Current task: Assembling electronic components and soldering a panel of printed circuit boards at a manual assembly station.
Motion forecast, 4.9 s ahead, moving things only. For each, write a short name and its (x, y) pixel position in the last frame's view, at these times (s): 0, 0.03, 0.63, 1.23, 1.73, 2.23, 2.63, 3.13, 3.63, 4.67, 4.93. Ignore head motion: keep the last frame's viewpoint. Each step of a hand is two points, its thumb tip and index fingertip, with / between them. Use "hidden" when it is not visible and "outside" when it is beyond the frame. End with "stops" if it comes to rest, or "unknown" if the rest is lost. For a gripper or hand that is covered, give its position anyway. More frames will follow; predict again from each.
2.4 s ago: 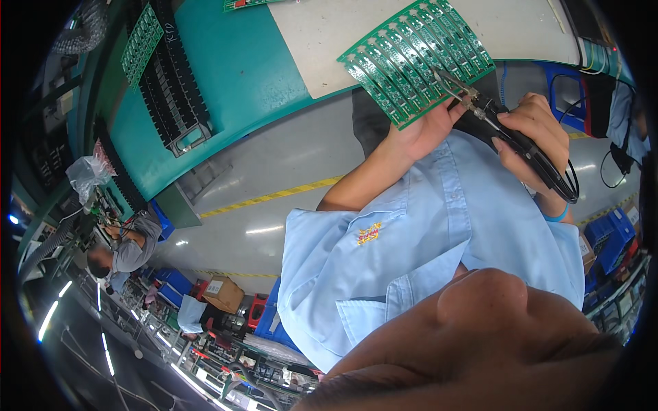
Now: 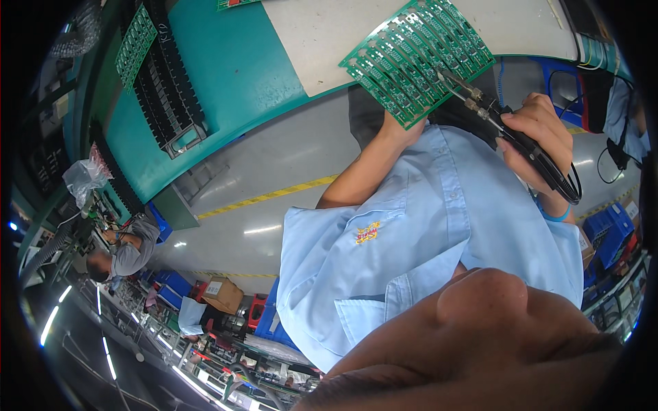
black soldering iron: (514, 137) (514, 136) (517, 136) (512, 73) (489, 32) (504, 36) (524, 38) (545, 30) (550, 16) stops
green circuit board panel: (416, 60) (416, 60) (416, 59) (417, 57) (414, 43) (451, 20) (471, 20) (476, 18) outside outside (464, 1)
left hand: (436, 99)/(424, 64) (436, 99)/(424, 64) (437, 96)/(429, 64) (431, 92)/(424, 67) (413, 103)/(418, 101) outside outside (392, 30)/(416, 4) (367, 15)/outside (377, 25)/(377, 13) (414, 29)/(421, 9)
right hand: (503, 144)/(503, 119) (503, 143)/(502, 119) (507, 146)/(507, 121) (491, 108)/(500, 72) (471, 72)/(481, 32) (479, 58)/(499, 24) (492, 55)/(516, 22) (517, 35)/(541, 3) outside outside (534, 0)/outside

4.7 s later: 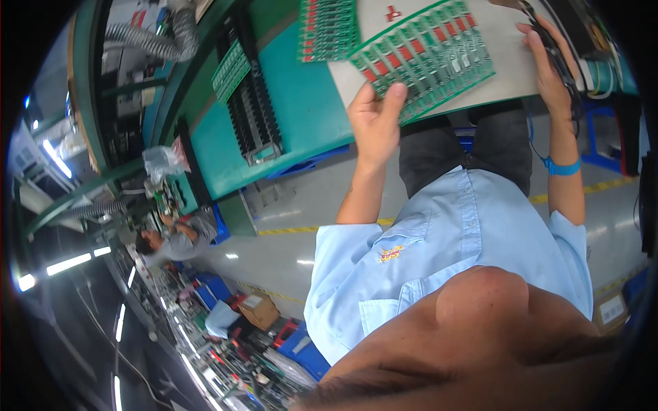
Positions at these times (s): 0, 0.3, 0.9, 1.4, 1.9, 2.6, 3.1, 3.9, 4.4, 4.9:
black soldering iron: (549, 46) (550, 45) (553, 44) hidden hidden hidden (538, 40) (555, 49) (564, 55) (553, 45)
green circuit board panel: (424, 59) (456, 59) (462, 56) (459, 57) (459, 57) (459, 57) (459, 57) (469, 58) (303, 35) (303, 42)
green circuit board panel: (327, 27) (327, 27) (327, 27) (336, 19) (333, 21) (314, 34) (290, 50) (301, 43) hidden hidden
left hand: (399, 85)/(401, 76) (429, 86)/(429, 71) (455, 91)/(438, 47) (335, 22)/(293, 17) (333, 20)/(309, 17) (311, 34)/(299, 33) (288, 47)/(260, 47) (449, 68)/(426, 51) (284, 54)/(265, 58) (274, 58)/(265, 56)

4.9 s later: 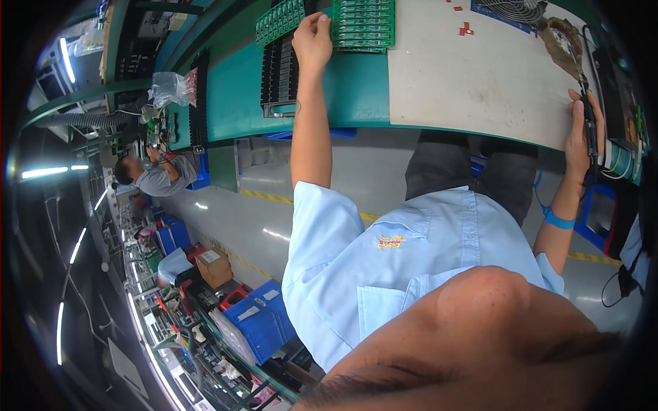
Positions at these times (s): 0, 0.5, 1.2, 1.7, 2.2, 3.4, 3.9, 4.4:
black soldering iron: (589, 115) (589, 112) (587, 115) (589, 112) (588, 110) (556, 137) stops
green circuit board panel: (279, 21) (279, 21) (279, 21) (279, 21) (274, 18) (482, 90) (481, 89) (498, 136)
left hand: (327, 23)/(319, 18) (346, 11)/(332, 1) (366, 18)/(360, 3) (291, 18)/(277, 21) (254, 35)/(249, 42) (433, 115)/(427, 96) (434, 116)/(431, 99) (443, 128)/(429, 110)
right hand: (576, 102)/(583, 90) (578, 103)/(586, 91) (574, 101)/(580, 88) (577, 101)/(584, 89) (576, 102)/(582, 90) (526, 135)/(552, 109) unknown

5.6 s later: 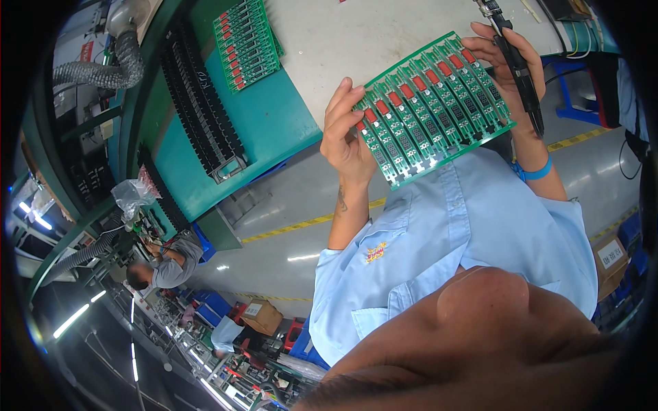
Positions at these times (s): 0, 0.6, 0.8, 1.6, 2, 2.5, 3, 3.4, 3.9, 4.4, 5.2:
black soldering iron: (513, 60) (516, 61) (516, 62) (512, 56) (498, 53) (481, 64) (483, 67) (482, 68) (481, 67) (475, 61) (516, 54)
green circuit board panel: (434, 109) (432, 108) (434, 108) (395, 56) (397, 54) (400, 58) (401, 66) (402, 66) (402, 66) (397, 59) (405, 58)
left hand: (379, 112)/(362, 117) (380, 115)/(363, 119) (380, 114)/(364, 118) (368, 106)/(347, 88) (368, 96)/(348, 81) (376, 80)/(370, 66) (367, 79)/(363, 59) (366, 79)/(363, 64) (369, 79)/(362, 68) (354, 71)/(332, 48) (357, 78)/(326, 58)
right hand: (476, 80)/(502, 31) (473, 81)/(503, 33) (476, 82)/(504, 33) (470, 70)/(497, 24) (461, 61)/(477, 24) (452, 76)/(463, 36) (453, 81)/(464, 43) (453, 84)/(462, 46) (452, 83)/(462, 46) (455, 73)/(459, 38) (461, 53)/(496, 9)

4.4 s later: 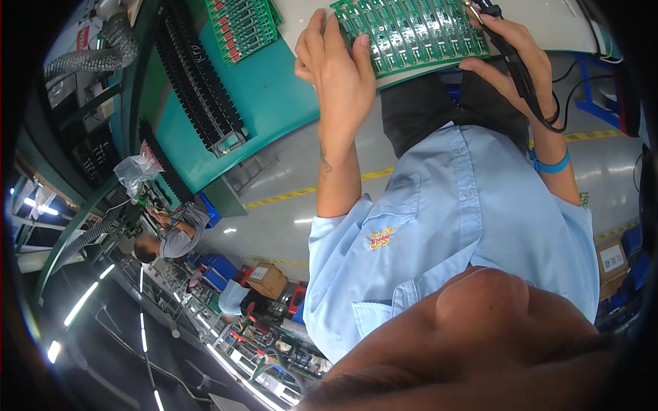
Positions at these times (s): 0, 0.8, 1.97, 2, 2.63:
black soldering iron: (502, 43) (549, 45) (514, 64) (514, 67) (500, 118)
green circuit board panel: (413, 31) (424, 31) (434, 85) stops
left hand: (363, 41)/(338, 16) (366, 50)/(329, 27) (407, 103)/(408, 89) (409, 104)/(408, 91) (412, 101)/(417, 86)
right hand: (478, 52)/(487, 15) (487, 32)/outside (508, 92)/(508, 63) (508, 94)/(505, 65) (499, 144)/(494, 116)

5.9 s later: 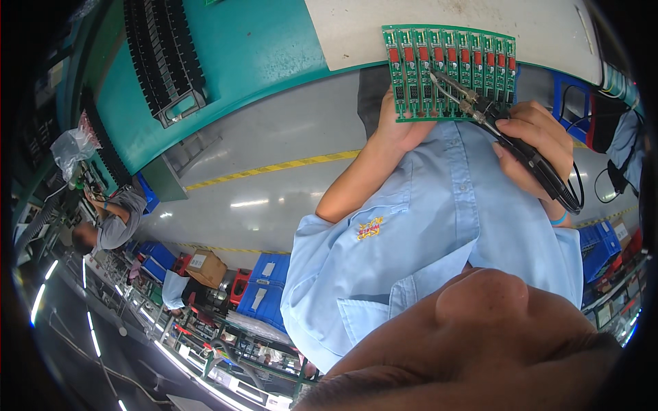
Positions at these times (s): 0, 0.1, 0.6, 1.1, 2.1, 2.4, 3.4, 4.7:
black soldering iron: (507, 134) (507, 134) (506, 134) (507, 131) (536, 92) (593, 55) (562, 27) (586, 33)
green circuit board panel: (450, 72) (451, 72) (451, 72) (451, 71) (456, 75) (482, 14) (463, 9) (466, 3)
left hand: (424, 83)/(430, 64) (423, 83)/(425, 64) (423, 86)/(421, 64) (422, 77)/(433, 63) (419, 78)/(426, 67) (409, 78)/(423, 69) (410, 61)/(416, 47) (396, 29)/(392, 17)
right hand: (500, 149)/(498, 125) (501, 150)/(500, 125) (500, 149)/(497, 126) (501, 147)/(498, 123) (506, 129)/(534, 94) unknown

